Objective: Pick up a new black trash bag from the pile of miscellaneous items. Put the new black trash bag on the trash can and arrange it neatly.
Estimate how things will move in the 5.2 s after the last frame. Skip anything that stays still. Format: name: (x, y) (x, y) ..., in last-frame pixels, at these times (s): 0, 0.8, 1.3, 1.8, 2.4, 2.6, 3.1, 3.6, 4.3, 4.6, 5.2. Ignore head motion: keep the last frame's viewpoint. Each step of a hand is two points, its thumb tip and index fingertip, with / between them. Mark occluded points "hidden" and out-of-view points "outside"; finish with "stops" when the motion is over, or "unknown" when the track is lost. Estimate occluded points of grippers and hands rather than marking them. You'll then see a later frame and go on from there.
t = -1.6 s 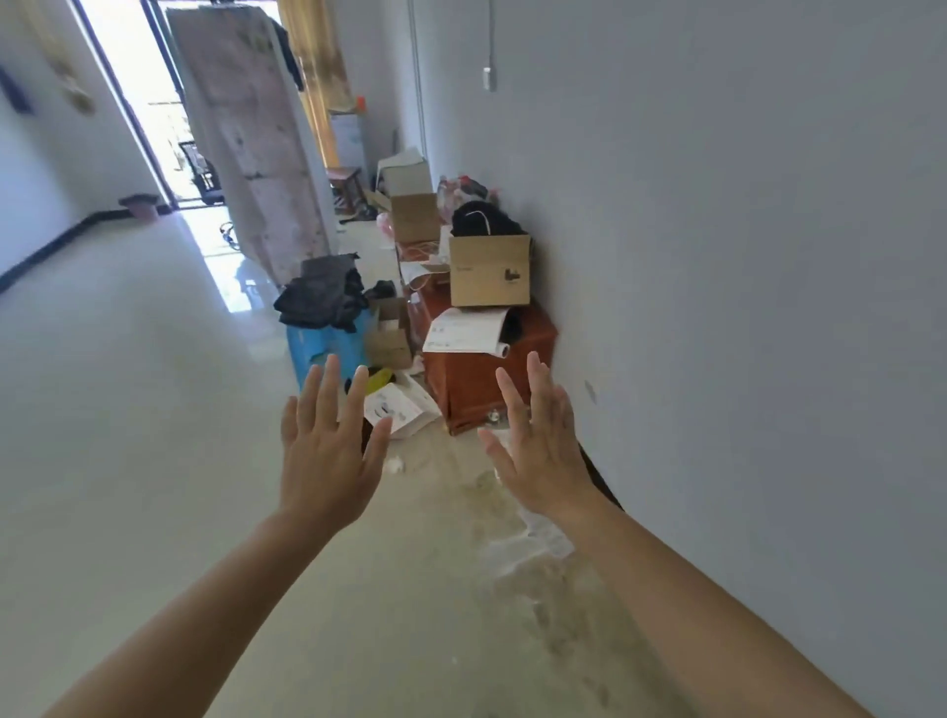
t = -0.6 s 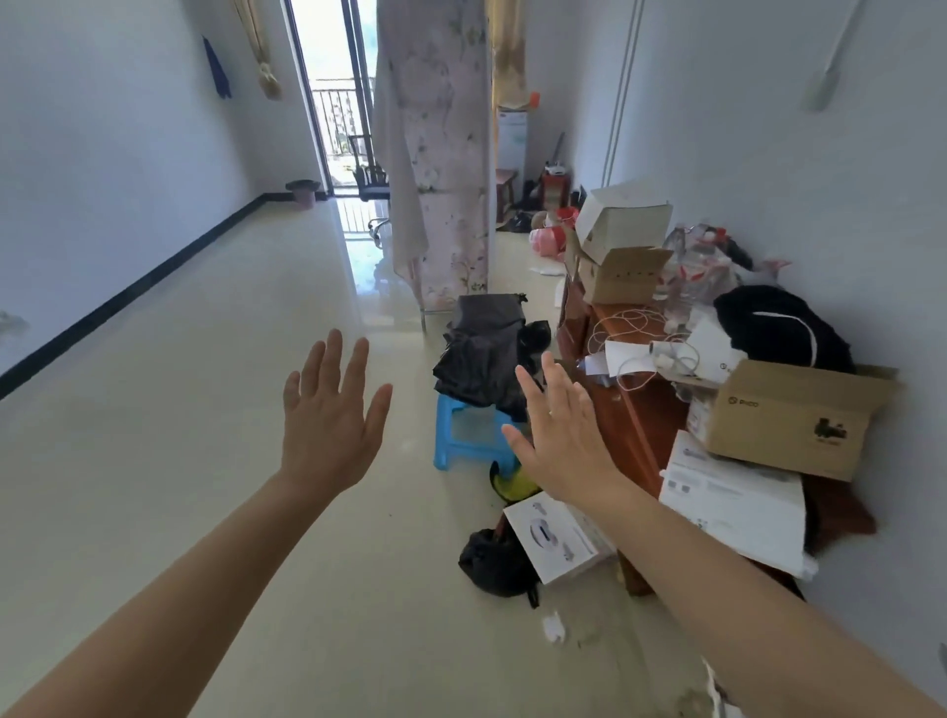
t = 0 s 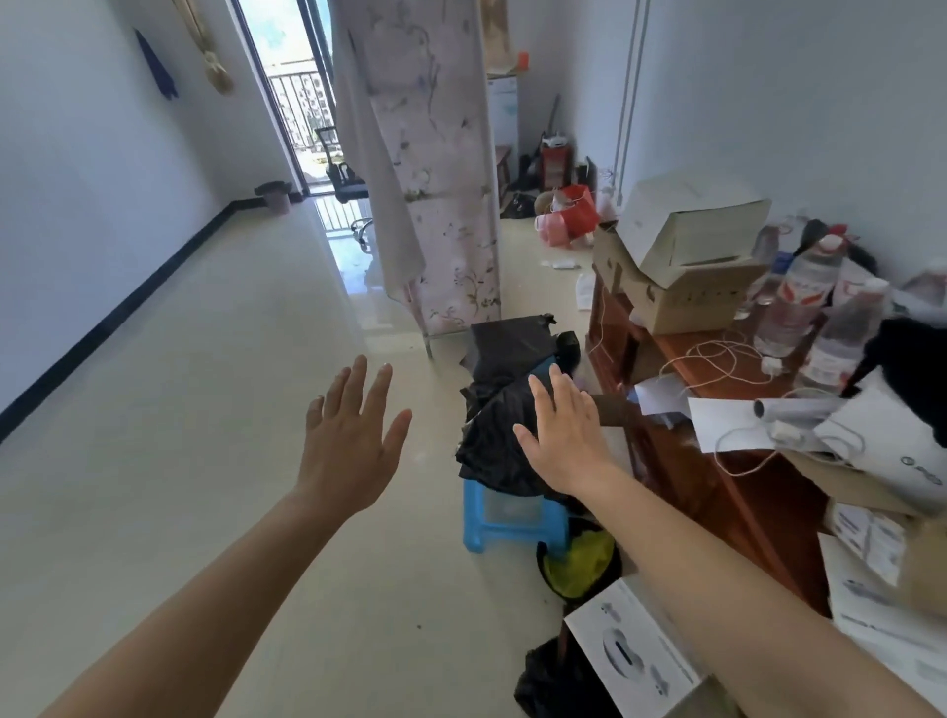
black trash bag: (507, 440) (507, 440) (507, 440) (520, 437) (510, 412) (519, 373) (597, 286) (496, 404) outside outside outside
left hand: (404, 414)/(384, 372) (457, 304)/(460, 286) (502, 323)/(507, 311) (511, 394)/(528, 385) (505, 362)/(510, 362) (522, 318)/(529, 316) (564, 234)/(563, 229) (478, 313)/(467, 290) outside outside outside
right hand: (517, 422)/(537, 374) (528, 352)/(554, 339) (550, 356)/(575, 350) (526, 426)/(551, 429) (517, 401)/(527, 404) (535, 362)/(547, 366) (580, 317)/(628, 322) (460, 403)/(461, 485) outside outside outside

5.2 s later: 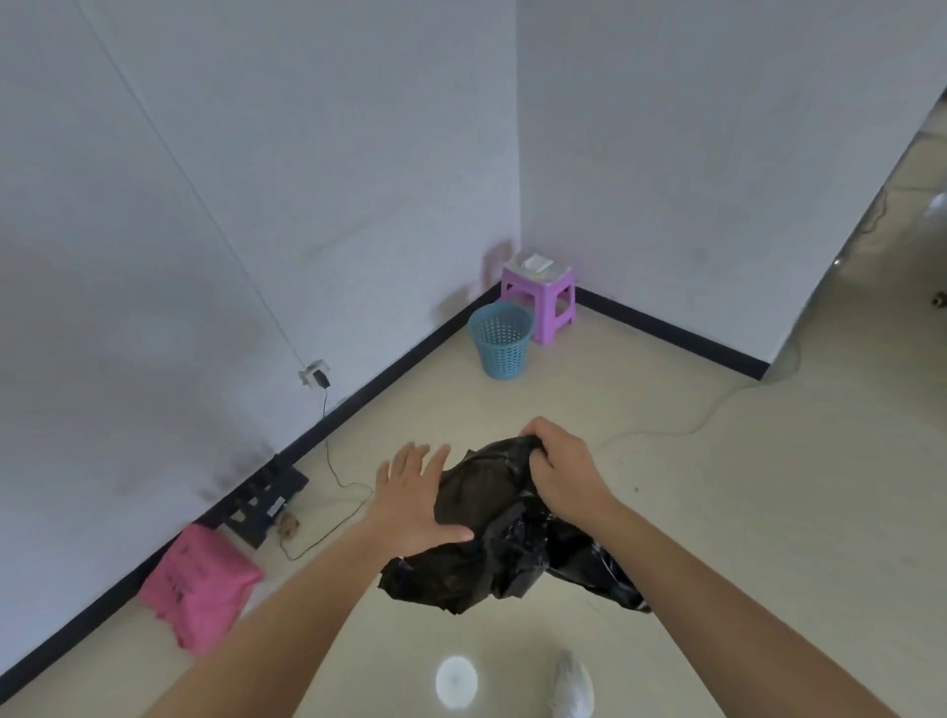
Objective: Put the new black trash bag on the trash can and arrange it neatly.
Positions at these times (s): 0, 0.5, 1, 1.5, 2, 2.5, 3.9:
black trash bag: (500, 533) (493, 365) (498, 262) (511, 256) (503, 310) (486, 326) (500, 324)
left hand: (472, 522)/(447, 447) (453, 310)/(446, 310) (456, 239)/(449, 241) (503, 251)/(491, 251) (493, 299)/(485, 305) (469, 314)/(469, 321) (478, 299)/(476, 298)
right hand: (541, 453)/(519, 449) (552, 312)/(562, 295) (569, 213)/(567, 210) (528, 241)/(524, 246) (510, 297)/(511, 294) (495, 307)/(489, 311) (539, 306)/(537, 306)

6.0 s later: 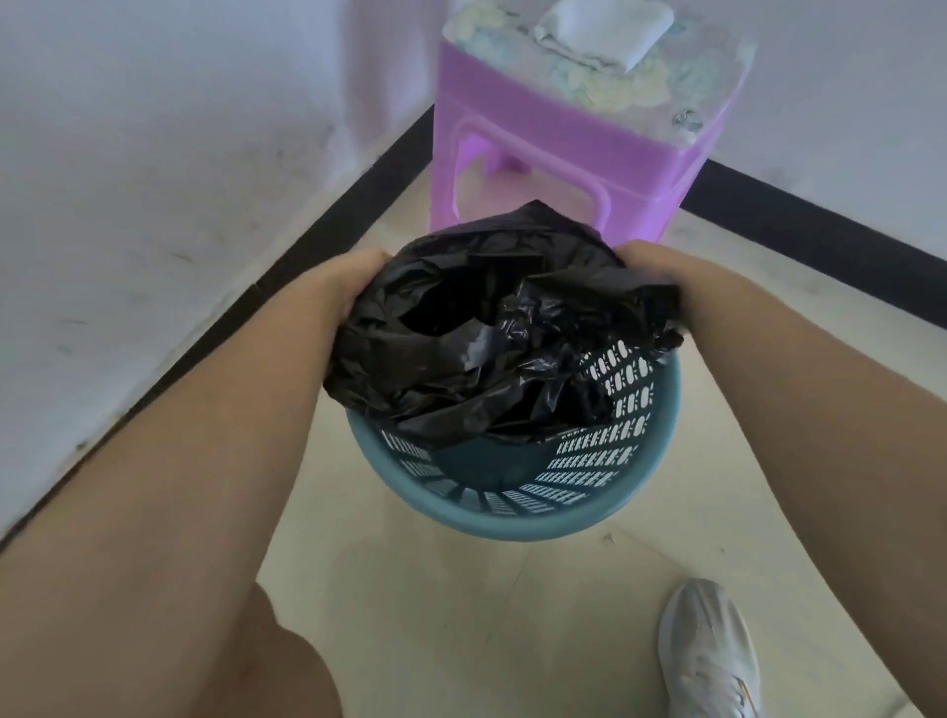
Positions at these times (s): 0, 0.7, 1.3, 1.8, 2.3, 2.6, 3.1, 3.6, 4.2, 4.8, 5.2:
black trash bag: (496, 329) (497, 338) (438, 306) (417, 305) (457, 288) (458, 295) (468, 283) (465, 285) (444, 310) (441, 282) (426, 272)
blue plastic mesh trash can: (511, 422) (505, 448) (402, 449) (402, 449) (402, 449) (402, 449) (433, 323) (455, 314) (431, 336) (434, 329) (426, 319)
left hand: (396, 272)/(407, 293) (377, 311)/(358, 328) (288, 347)/(241, 335) (286, 404)/(308, 402) (355, 411)/(360, 390) (264, 349)/(275, 341) (345, 337)/(284, 263) (352, 330)/(290, 258) (328, 369)/(255, 295) (345, 344)/(272, 281) (344, 347)/(257, 292)
right hand: (606, 279)/(603, 296) (588, 375)/(630, 348) (593, 343)/(574, 382) (560, 385)/(551, 375) (588, 369)/(575, 370) (621, 353)/(659, 329) (438, 392)/(497, 374) (494, 325)/(494, 289) (562, 261)/(573, 243) (535, 345)/(567, 343) (513, 328)/(500, 338)

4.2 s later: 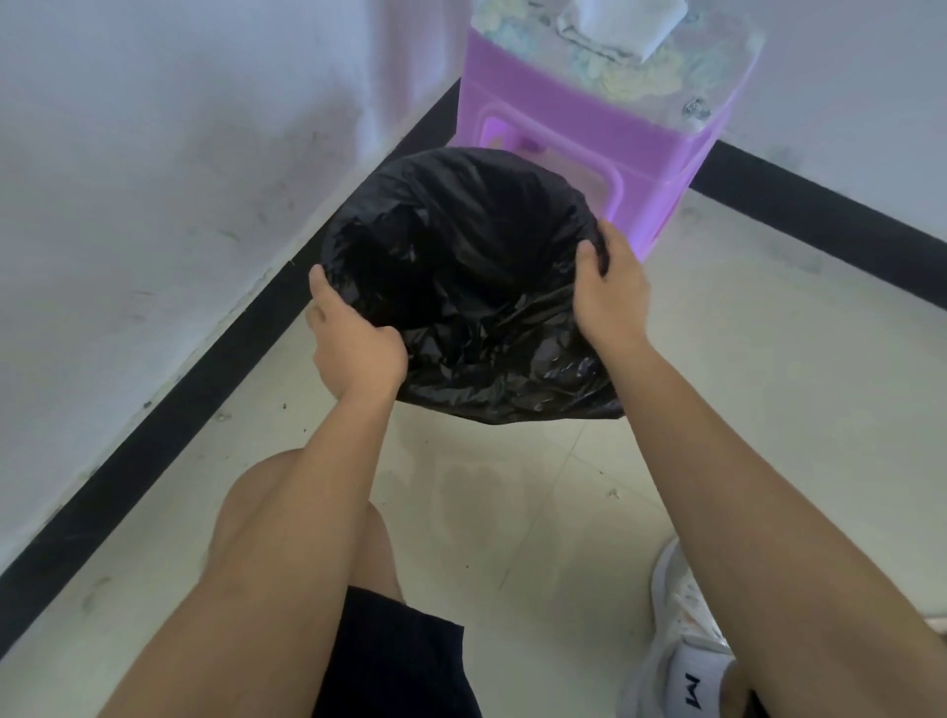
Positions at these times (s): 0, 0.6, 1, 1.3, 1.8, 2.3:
black trash bag: (473, 284) (471, 259) (458, 250) (447, 253) (466, 261) (464, 255)
blue plastic mesh trash can: (473, 303) (470, 299) (462, 291) (451, 292) (454, 289) (464, 289)
left hand: (371, 335)/(308, 269) (385, 315)/(321, 257) (385, 316)/(310, 267) (379, 265)/(288, 215) (403, 302)/(394, 284) (379, 236)/(349, 219)
right hand: (580, 241)/(589, 224) (554, 315)/(582, 315) (535, 300)/(523, 309) (526, 252)/(608, 174) (478, 354)/(491, 327) (562, 284)/(581, 269)

